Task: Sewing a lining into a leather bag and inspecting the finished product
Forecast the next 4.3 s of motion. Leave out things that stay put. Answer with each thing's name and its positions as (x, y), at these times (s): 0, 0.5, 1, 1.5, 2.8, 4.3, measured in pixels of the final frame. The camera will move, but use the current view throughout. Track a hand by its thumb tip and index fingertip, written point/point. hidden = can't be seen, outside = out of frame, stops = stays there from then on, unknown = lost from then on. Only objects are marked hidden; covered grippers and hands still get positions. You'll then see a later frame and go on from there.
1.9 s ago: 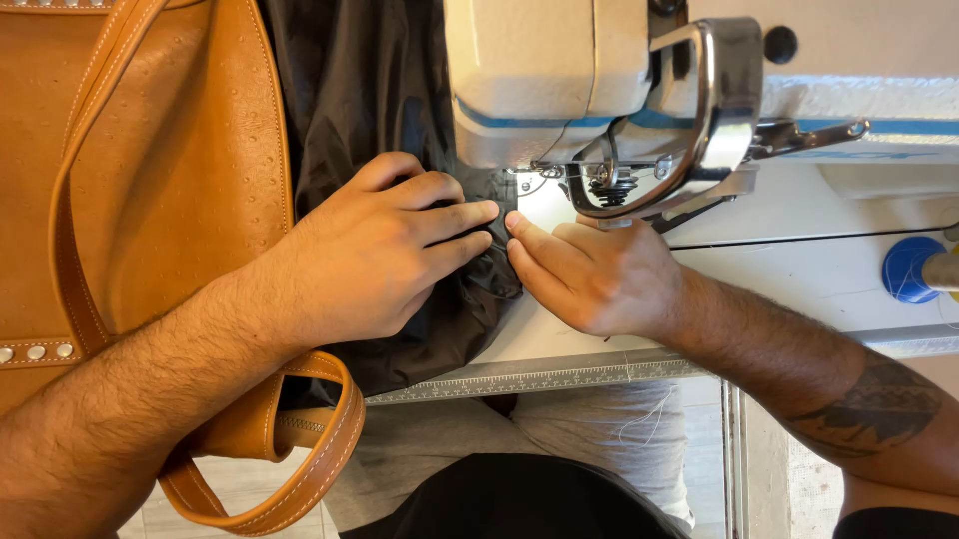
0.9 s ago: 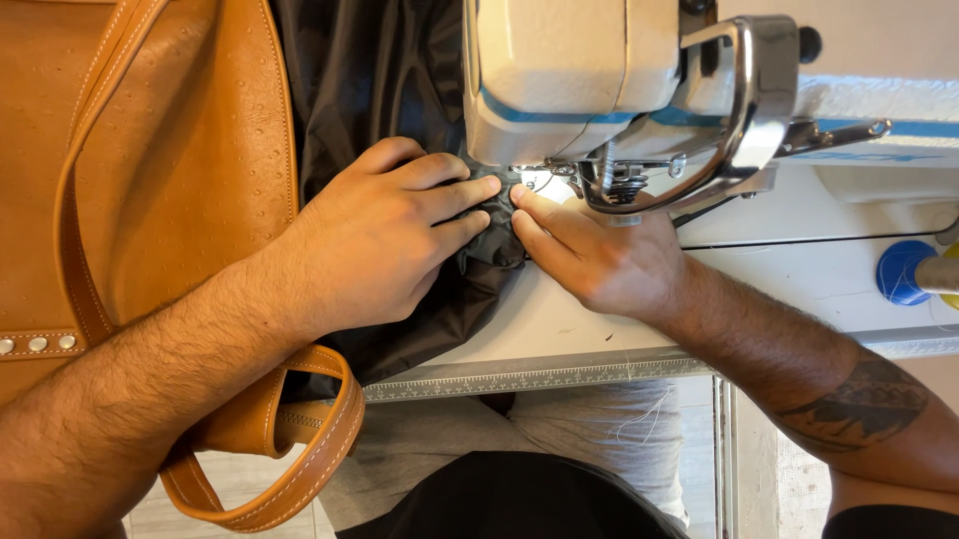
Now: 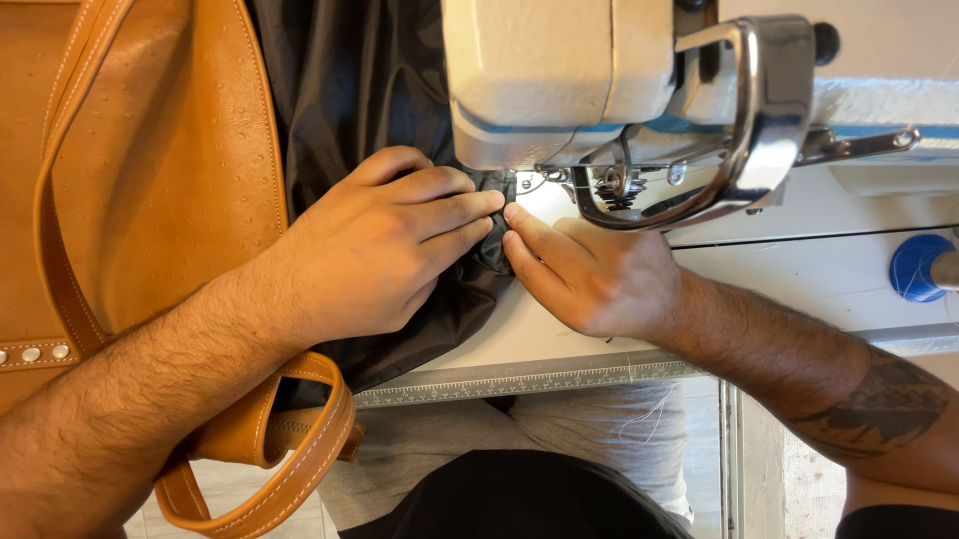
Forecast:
tan leather bag with black lining: (205, 187) (198, 189) (194, 190) (195, 196) (194, 178) (208, 167)
left hand: (450, 252)/(486, 223) (451, 251)/(485, 212) (450, 243)/(440, 254) (441, 263)/(431, 270) (428, 207)/(405, 236) (497, 283)/(469, 231)
right hand: (522, 244)/(513, 234) (527, 224)/(518, 217) (508, 225)/(513, 217) (503, 283)/(499, 270) (499, 285)/(493, 277) (550, 271)/(520, 240)

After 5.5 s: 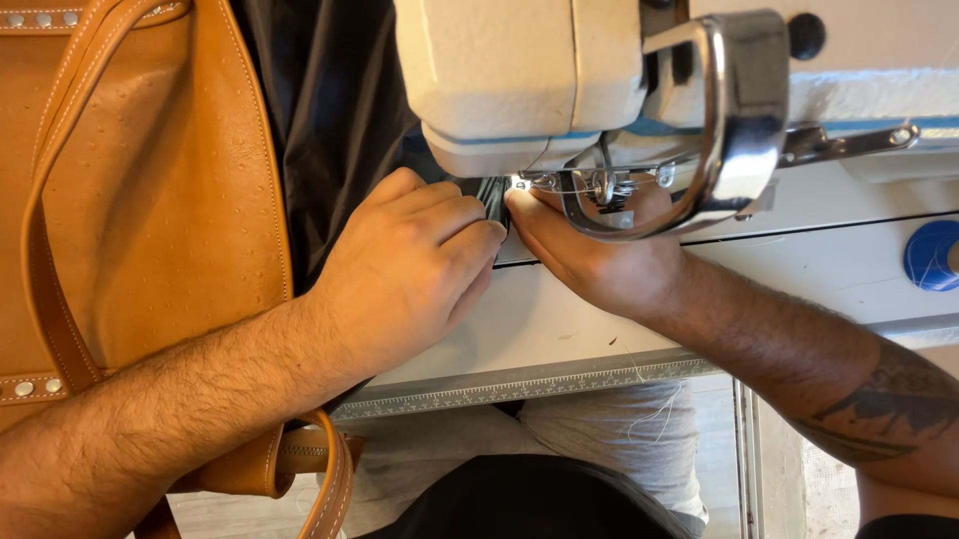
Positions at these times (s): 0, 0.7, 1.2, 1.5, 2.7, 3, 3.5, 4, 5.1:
left hand: (494, 243)/(472, 252) (493, 279)/(466, 233) (466, 242)/(462, 256) (477, 250)/(452, 263) (484, 250)/(469, 259) (482, 242)/(481, 233) (471, 254)/(466, 256) (493, 275)/(476, 275) (466, 270)/(454, 288)
right hand: (564, 196)/(559, 221) (516, 197)/(542, 229) (526, 193)/(547, 223) (512, 213)/(512, 210) (545, 197)/(570, 228) (560, 238)/(515, 220) (536, 229)/(516, 215) (539, 235)/(514, 233) (571, 213)/(557, 236)

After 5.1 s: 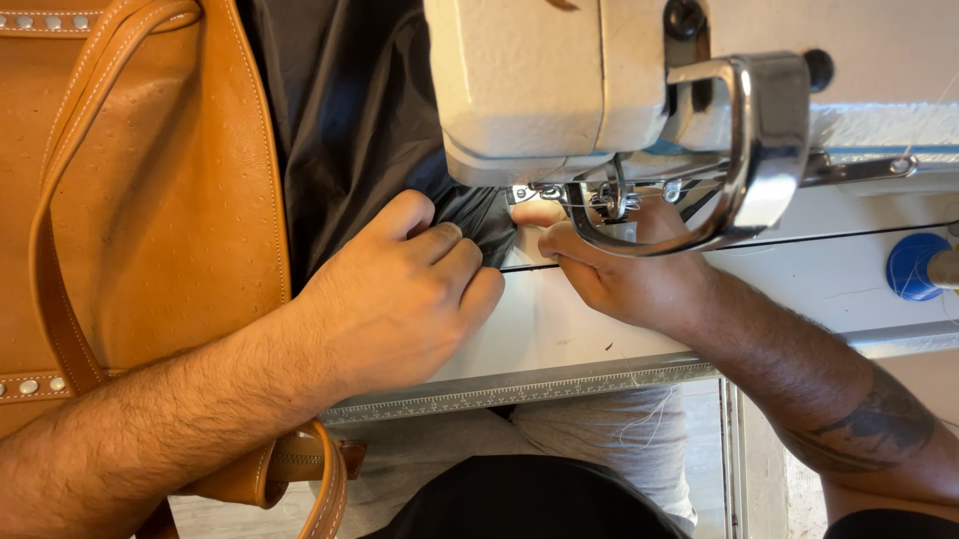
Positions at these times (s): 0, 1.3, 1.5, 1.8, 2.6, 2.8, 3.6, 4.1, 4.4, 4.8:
tan leather bag with black lining: (205, 195) (209, 193) (199, 194) (194, 195) (196, 198) (205, 201) (220, 213) (207, 205) stops
left hand: (463, 280)/(450, 298) (477, 263)/(464, 265) (467, 264)/(461, 270) (469, 259)/(458, 270) (503, 331)/(454, 212) (509, 342)/(485, 204) (497, 292)/(483, 223) (493, 308)/(488, 216) (500, 294)/(472, 214) (500, 324)/(492, 235)
right hand: (566, 224)/(552, 247) (543, 200)/(573, 205) (522, 218)/(526, 209) (531, 221)/(543, 245) (532, 247)/(519, 224) (539, 262)/(523, 229) (556, 257)/(538, 245) (552, 267)/(521, 255) (552, 262)/(525, 248) (561, 237)/(546, 223)

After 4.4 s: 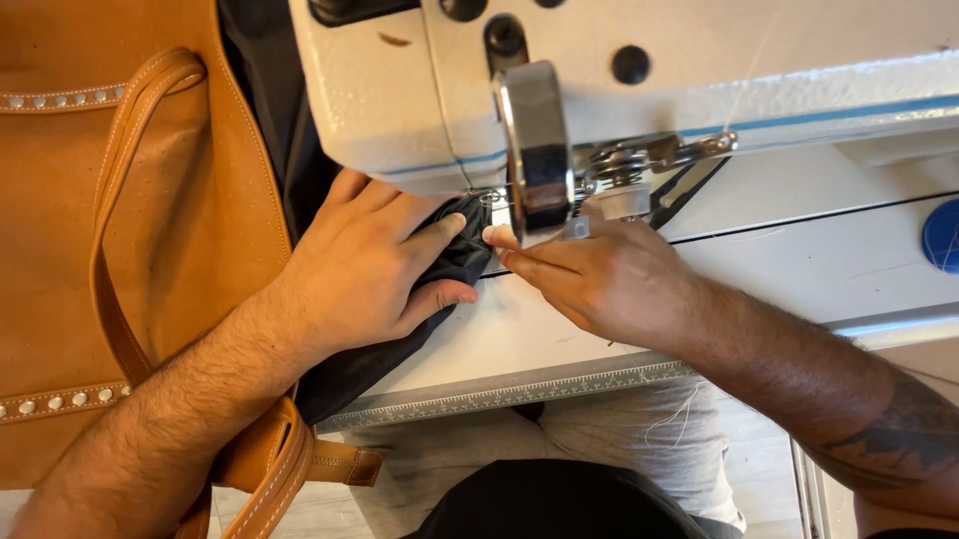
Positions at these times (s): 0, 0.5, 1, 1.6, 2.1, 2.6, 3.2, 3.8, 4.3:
tan leather bag with black lining: (207, 237) (211, 234) (207, 231) (212, 232) (208, 234) (202, 236) (211, 233) (244, 219) (230, 229)
left hand: (479, 297)/(449, 222) (480, 325)/(470, 241) (482, 323)/(447, 240) (493, 331)/(476, 207) (494, 351)/(482, 212) (496, 356)/(480, 209) (492, 328)/(458, 211) (487, 323)/(477, 212) (481, 313)/(465, 221)
right hand: (532, 263)/(503, 251) (540, 238)/(521, 225) (525, 252)/(506, 248) (510, 258)/(505, 249) (513, 265)/(497, 244) (515, 254)/(497, 238) (507, 274)/(487, 253) (493, 277)/(473, 243) (520, 277)/(486, 254)

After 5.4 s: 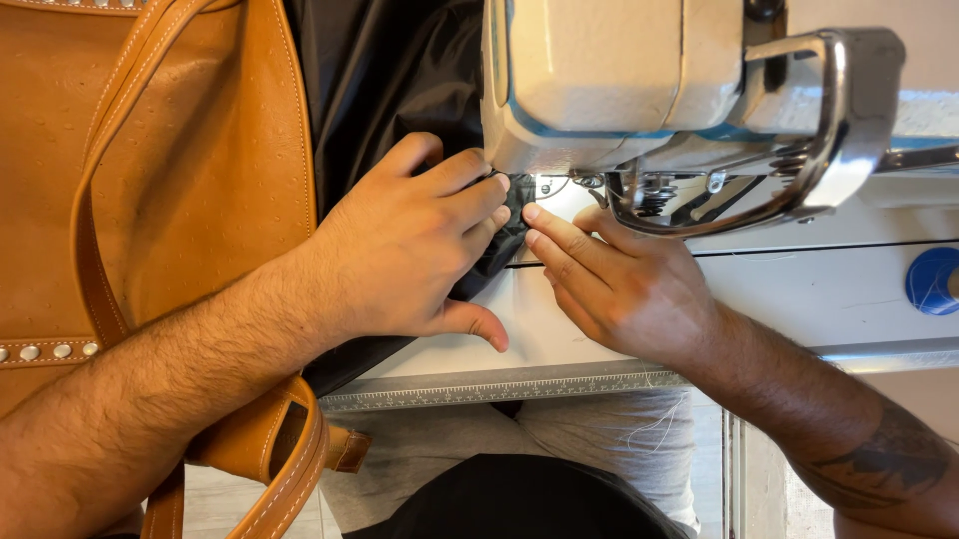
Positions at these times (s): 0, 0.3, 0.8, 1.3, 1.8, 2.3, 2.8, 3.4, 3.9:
tan leather bag with black lining: (228, 180) (232, 180) (234, 180) (241, 178) (235, 186) (235, 185) (237, 191) (230, 193) (239, 221)
left hand: (512, 357)/(479, 215) (516, 352)/(476, 211) (507, 291)/(502, 200) (517, 274)/(487, 204) (538, 311)/(504, 219) (535, 318)/(505, 200) (539, 316)/(505, 187) (544, 341)/(508, 216) (574, 328)/(517, 203)
right hand: (547, 264)/(534, 231) (548, 258)/(534, 219) (552, 253)/(533, 216) (549, 257)/(529, 221) (546, 265)/(530, 215) (563, 278)/(564, 243) (587, 271)/(609, 216) (594, 268)/(615, 219) (599, 267)/(618, 220)

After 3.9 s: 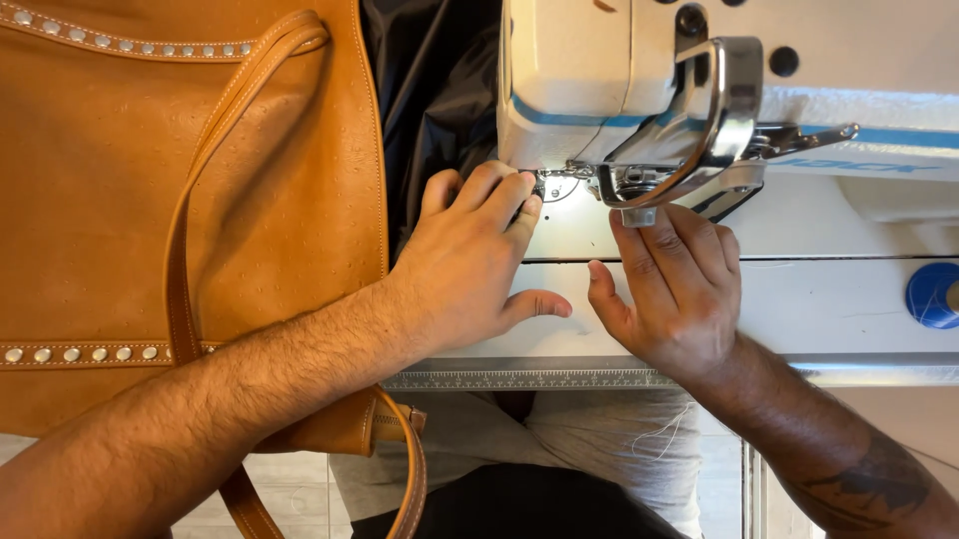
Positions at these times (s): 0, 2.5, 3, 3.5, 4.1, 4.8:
tan leather bag with black lining: (288, 202) (170, 220) (81, 282) (35, 331) outside (30, 394)
black thread snips: (722, 202) (722, 202) (722, 202) (722, 202) (698, 236) (526, 307)
left hand: (575, 314)/(528, 200) (437, 247)/(433, 249) (359, 308)/(356, 300) (335, 247)/(339, 244) (467, 328)/(460, 331) (510, 268)/(508, 276)

